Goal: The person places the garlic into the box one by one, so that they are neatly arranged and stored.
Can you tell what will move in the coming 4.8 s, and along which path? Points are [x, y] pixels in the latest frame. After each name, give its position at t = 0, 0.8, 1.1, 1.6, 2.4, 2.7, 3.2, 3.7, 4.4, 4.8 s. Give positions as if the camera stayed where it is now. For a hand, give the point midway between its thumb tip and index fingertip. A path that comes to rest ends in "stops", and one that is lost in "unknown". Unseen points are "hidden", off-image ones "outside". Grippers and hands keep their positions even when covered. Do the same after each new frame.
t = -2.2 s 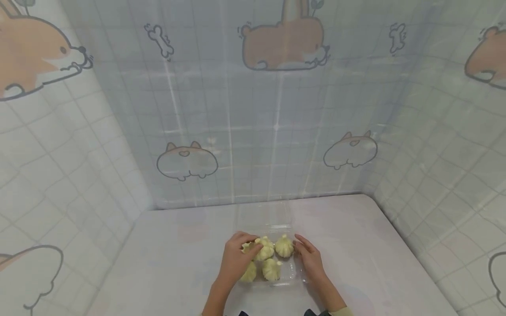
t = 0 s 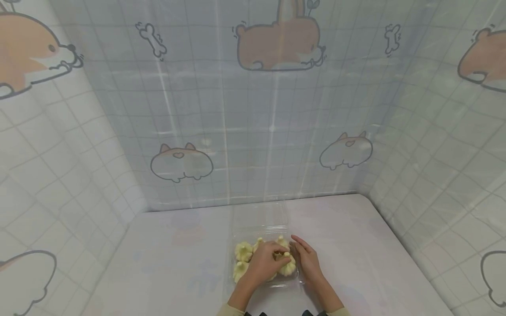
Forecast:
left hand: [284, 258] [283, 263] [282, 263] [281, 264] [281, 265] [282, 265] [281, 263] [273, 257] [252, 243] [239, 234]
right hand: [288, 241] [288, 241] [288, 241] [288, 241] [287, 241] [288, 242] [288, 242] [288, 242] [289, 239] [291, 228]

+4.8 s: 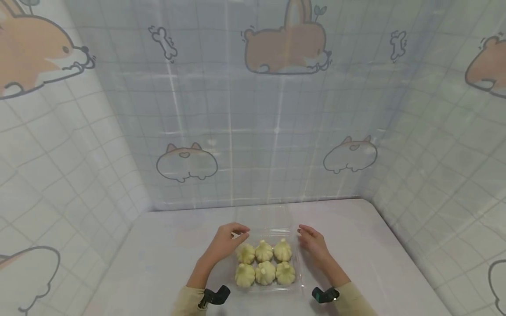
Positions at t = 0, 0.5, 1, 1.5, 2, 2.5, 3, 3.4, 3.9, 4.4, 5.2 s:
clear plastic clamshell box: [265, 259] [265, 259] [264, 259] [264, 259] [264, 255] [261, 248] [261, 254] [262, 254] [261, 253] [261, 256] [262, 258]
left hand: [242, 234] [225, 224] [225, 226] [225, 229] [223, 225] [220, 221] [221, 226] [222, 227] [221, 231] [217, 236] [219, 248]
right hand: [294, 230] [290, 224] [286, 225] [286, 225] [285, 218] [285, 214] [286, 217] [286, 221] [286, 228] [288, 233] [290, 246]

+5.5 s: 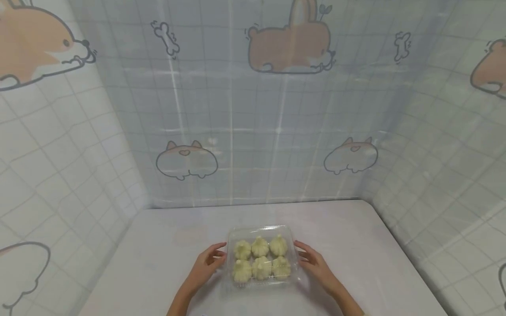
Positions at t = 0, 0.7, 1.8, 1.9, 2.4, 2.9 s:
left hand: [219, 253] [217, 270] stops
right hand: [290, 253] [289, 263] stops

